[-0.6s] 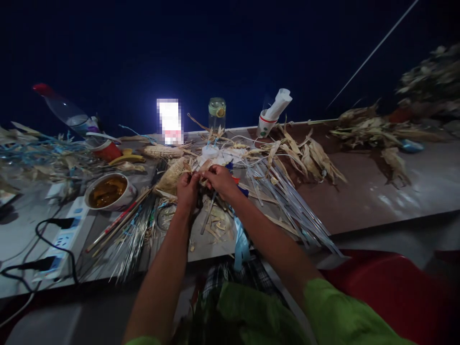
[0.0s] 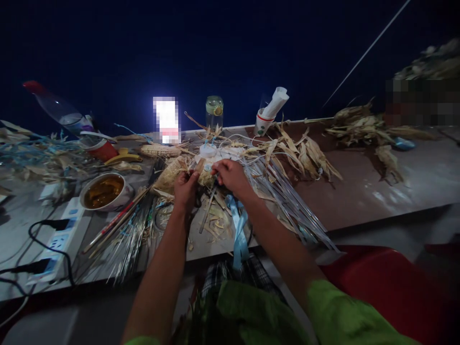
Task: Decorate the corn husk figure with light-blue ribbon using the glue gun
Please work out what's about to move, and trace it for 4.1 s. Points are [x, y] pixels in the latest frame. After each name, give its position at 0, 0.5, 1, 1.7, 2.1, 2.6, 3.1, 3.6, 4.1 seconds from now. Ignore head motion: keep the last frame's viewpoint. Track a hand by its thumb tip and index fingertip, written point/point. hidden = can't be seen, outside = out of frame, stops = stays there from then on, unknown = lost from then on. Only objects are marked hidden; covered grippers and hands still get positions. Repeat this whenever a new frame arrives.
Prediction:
small corn husk strip: [199, 168] [193, 165] [184, 164] [185, 164] [183, 163] [189, 164] [204, 170] [200, 166] [200, 168]
black-handled scissors: [198, 199] [198, 199] [198, 199] [199, 197] [204, 184] [222, 157] [215, 160] [218, 159] [220, 158]
left hand: [199, 172]/[194, 175] [193, 171]/[188, 173] [185, 169]/[179, 174] [188, 169]/[181, 172] [186, 169]/[180, 173] [191, 170]/[185, 175] [203, 174]/[197, 179] [197, 170]/[193, 173] [194, 170]/[191, 170]
right hand: [216, 165]/[214, 170] [219, 180]/[216, 180] [200, 194]/[201, 190] [197, 198]/[201, 187] [205, 191]/[208, 185] [217, 161]/[214, 149] [207, 164]/[209, 155] [211, 160]/[211, 150] [213, 162]/[215, 149]

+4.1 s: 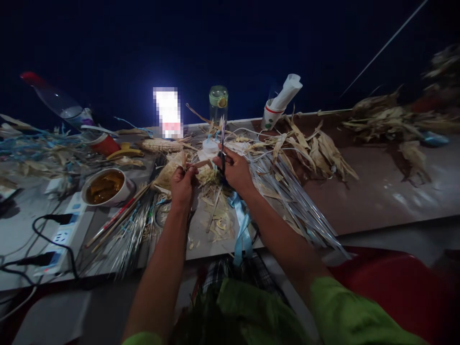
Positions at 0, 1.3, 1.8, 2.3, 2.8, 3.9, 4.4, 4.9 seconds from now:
small corn husk strip: [201, 165] [203, 168] [191, 169] [198, 172] [164, 160] [167, 159] [161, 161] [162, 161]
black-handled scissors: [222, 154] [220, 159] [208, 165] [214, 160] [205, 177] [203, 185] [200, 183] [199, 182]
left hand: [195, 167]/[191, 167] [198, 168]/[193, 168] [196, 168]/[191, 169] [192, 166]/[187, 167] [175, 163]/[174, 170] [178, 163]/[177, 171] [174, 164]/[173, 171] [174, 164]/[173, 172]
right hand: [214, 159]/[217, 144] [210, 161]/[221, 154] [203, 173]/[209, 154] [204, 171]/[210, 155] [202, 189]/[207, 184] [199, 197]/[208, 193] [195, 194]/[204, 191] [195, 193]/[204, 191]

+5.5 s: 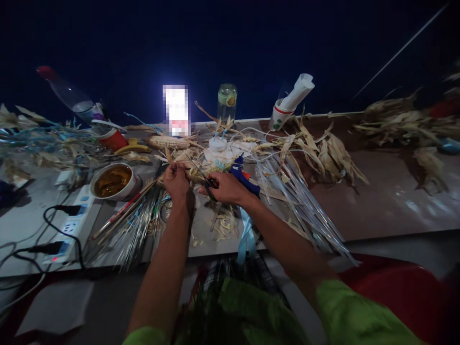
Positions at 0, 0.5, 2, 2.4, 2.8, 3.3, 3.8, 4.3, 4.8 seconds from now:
small corn husk strip: [169, 157] [170, 157] [172, 156] [174, 156] [177, 157] [181, 157] [181, 157] [179, 158] [185, 159]
black-handled scissors: [206, 180] [205, 181] [205, 185] [206, 186] [206, 186] [207, 183] [210, 180] [218, 175] [207, 172]
left hand: [181, 160]/[179, 169] [182, 161]/[181, 167] [178, 160]/[180, 157] [179, 160]/[178, 154] unknown
right hand: [201, 190]/[209, 189] [199, 190]/[209, 190] [200, 197]/[209, 196] [201, 198]/[210, 197] [201, 197]/[210, 196] [201, 194]/[210, 194] [202, 188]/[211, 190] [203, 179]/[211, 179] [206, 179]/[211, 172]

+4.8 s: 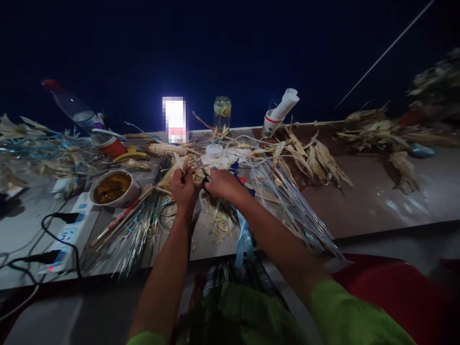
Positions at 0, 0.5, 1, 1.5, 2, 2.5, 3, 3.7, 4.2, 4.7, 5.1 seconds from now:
small corn husk strip: [185, 165] [185, 167] [197, 169] [204, 168] [211, 171] [213, 176] [213, 177] [213, 175] [211, 170] [209, 177] [209, 179]
black-handled scissors: [206, 177] [198, 183] [203, 195] stops
left hand: [189, 169]/[192, 171] [189, 169]/[192, 174] [197, 170]/[197, 168] [198, 169]/[200, 171] [206, 177]/[208, 179] [209, 179]/[211, 177] [208, 181]/[208, 178] [208, 180]/[206, 177] [206, 179]/[205, 176] [208, 184]/[207, 181] [207, 187]/[207, 181]
right hand: [204, 184]/[209, 177] [201, 190]/[198, 177] [205, 163]/[204, 164] [207, 164]/[206, 168] [212, 163]/[212, 168] [214, 169]/[214, 173] [216, 168]/[218, 174] [222, 162]/[219, 170] [221, 161]/[219, 162] [212, 169]/[214, 173] [212, 171]/[213, 175]

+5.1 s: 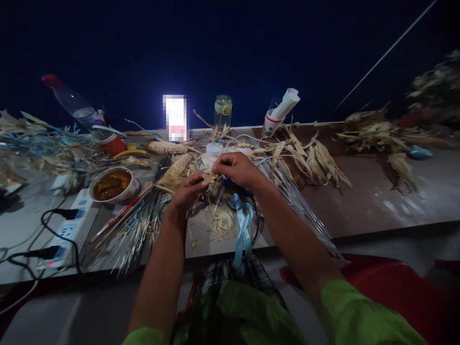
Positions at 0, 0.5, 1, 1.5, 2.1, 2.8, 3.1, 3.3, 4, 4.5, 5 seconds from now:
small corn husk strip: [209, 177] [209, 175] [206, 174] [193, 164] [190, 166] [196, 167] [206, 168] [208, 171] [216, 183] [219, 188] [220, 191]
black-handled scissors: [203, 193] [203, 193] [203, 193] [203, 193] [202, 189] [233, 169] [238, 165] [243, 171] [251, 178] [253, 182] [256, 186]
left hand: [207, 184]/[208, 179] [205, 182]/[205, 180] [202, 180]/[202, 175] [193, 174]/[192, 171] [194, 175]/[192, 172] [195, 176]/[193, 174] [200, 178]/[200, 175] [203, 179]/[201, 176] [210, 185]/[211, 185] [212, 189]/[212, 188] [213, 191]/[215, 191]
right hand: [212, 168]/[214, 173] [212, 169]/[213, 173] [239, 174]/[238, 175] [205, 185]/[207, 179] [203, 190]/[203, 185] [236, 176]/[229, 168] [246, 179]/[233, 166] [250, 185]/[237, 173] [258, 188]/[247, 182] [263, 191]/[253, 188] [266, 193]/[257, 193]

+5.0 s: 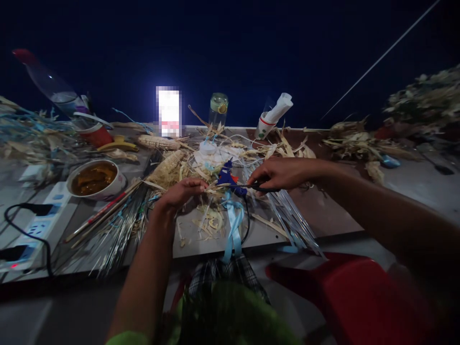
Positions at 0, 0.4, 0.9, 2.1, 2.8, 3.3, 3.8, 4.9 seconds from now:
small corn husk strip: [212, 190] [212, 191] [183, 160] [187, 163] [198, 173] [193, 168] [192, 167] [202, 173]
black-handled scissors: [249, 186] [250, 185] [216, 179] [189, 206] stops
blue hot glue gun: [229, 178] [229, 178] [229, 178] [225, 170] [235, 170] [243, 159] [248, 167] [250, 169]
left hand: [205, 189]/[206, 189] [205, 191]/[206, 190] [185, 166]/[180, 166] [185, 169]/[183, 167] [192, 177]/[191, 173] [193, 173]/[189, 170] [191, 173]/[188, 170] [197, 178]/[198, 176]
right hand: [258, 193]/[248, 193] [259, 193]/[250, 189] [214, 188]/[219, 184] [217, 185]/[221, 183] [238, 179]/[239, 173] [230, 171]/[234, 174] [237, 175]/[234, 178] [236, 181]/[243, 184]

